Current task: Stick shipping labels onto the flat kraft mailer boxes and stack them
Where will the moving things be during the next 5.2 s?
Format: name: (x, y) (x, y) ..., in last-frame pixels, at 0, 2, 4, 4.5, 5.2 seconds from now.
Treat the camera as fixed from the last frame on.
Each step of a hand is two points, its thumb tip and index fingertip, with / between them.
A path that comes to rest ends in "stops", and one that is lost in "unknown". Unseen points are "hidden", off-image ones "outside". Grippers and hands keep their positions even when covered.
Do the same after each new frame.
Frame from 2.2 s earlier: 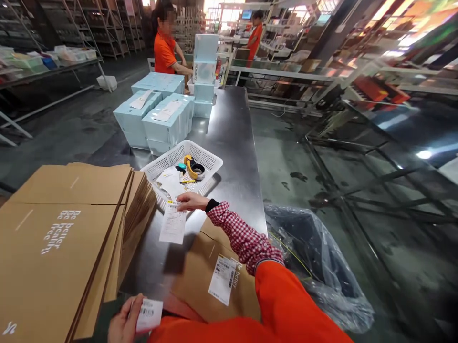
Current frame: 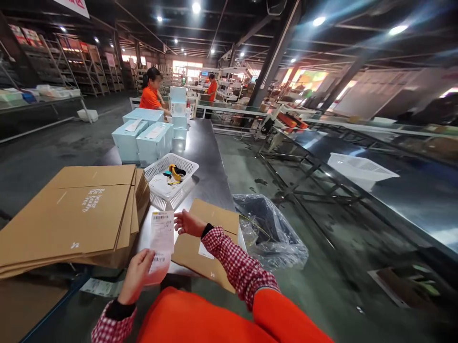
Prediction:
white printed slip with yellow header: (163, 232) (179, 212) stops
long white label backing strip: (157, 267) (167, 221) (168, 249) (184, 242) (184, 242)
yellow tape dispenser: (177, 172) (177, 172) (177, 172) (177, 171) (206, 200)
left hand: (155, 251)/(157, 258) (160, 216)/(159, 218) (171, 248)/(171, 239) unknown
right hand: (172, 220)/(170, 225) (193, 217)/(189, 208) (188, 207)/(183, 208) (174, 172)/(176, 172) (212, 196)/(210, 199)

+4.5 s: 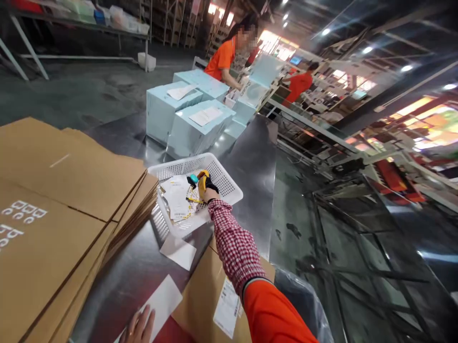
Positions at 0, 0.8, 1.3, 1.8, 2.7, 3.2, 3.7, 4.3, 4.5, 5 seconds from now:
yellow tape dispenser: (205, 185) (226, 301) (221, 342) outside outside outside (207, 252) (204, 187) stops
right hand: (201, 188)/(203, 188) (258, 340)/(245, 322) outside unknown

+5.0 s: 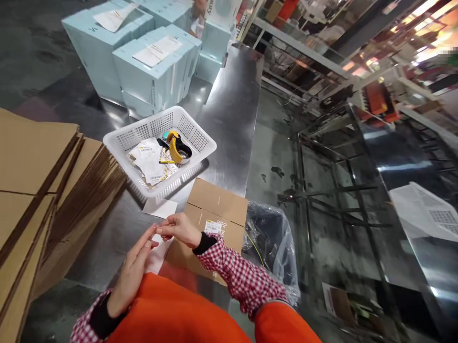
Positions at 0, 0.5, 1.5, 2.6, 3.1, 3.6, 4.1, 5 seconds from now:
white printed slip with yellow header: (161, 208) (161, 208) (161, 208) (164, 211) (166, 216) (183, 235) (181, 248) (164, 243)
long white label backing strip: (157, 254) (157, 254) (157, 254) (140, 261) (145, 266) (147, 271) (152, 271) (154, 267)
left hand: (152, 240)/(155, 227) (152, 258)/(158, 250) (153, 261)/(163, 248) (141, 245)/(143, 246) (144, 257)/(145, 258) (145, 265)/(147, 265) (148, 267)/(149, 270) (154, 259)/(156, 262)
right hand: (155, 231)/(159, 232) (170, 226)/(172, 230) (162, 230)/(164, 229) (168, 215)/(170, 205) (174, 220)/(177, 211) (180, 222)/(180, 223) (181, 231)/(181, 234) (159, 231)/(150, 229)

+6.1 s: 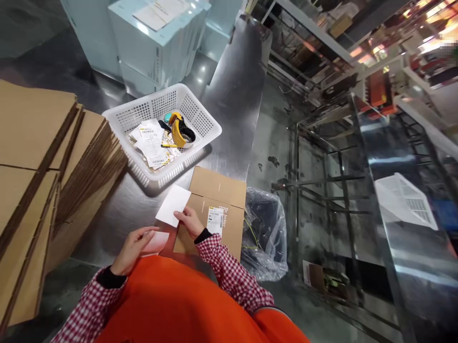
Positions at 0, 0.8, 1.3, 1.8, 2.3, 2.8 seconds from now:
white printed slip with yellow header: (173, 206) (168, 215) (167, 216) (166, 216) (166, 216) (162, 212)
left hand: (154, 231)/(157, 230) (156, 242)/(155, 239) (158, 240)/(159, 235) (158, 238)/(159, 237) (157, 237)/(159, 235) (156, 233)/(158, 230)
right hand: (174, 213)/(173, 210) (169, 225)/(168, 220) (168, 225)/(166, 220) (169, 225)/(167, 220) (168, 226)/(166, 220) (159, 237)/(162, 220)

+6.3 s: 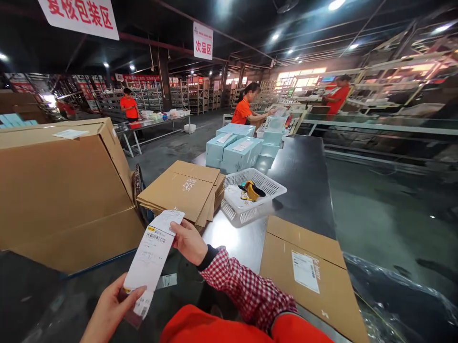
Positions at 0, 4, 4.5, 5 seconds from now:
long white label backing strip: (166, 225) hidden hidden (146, 216)

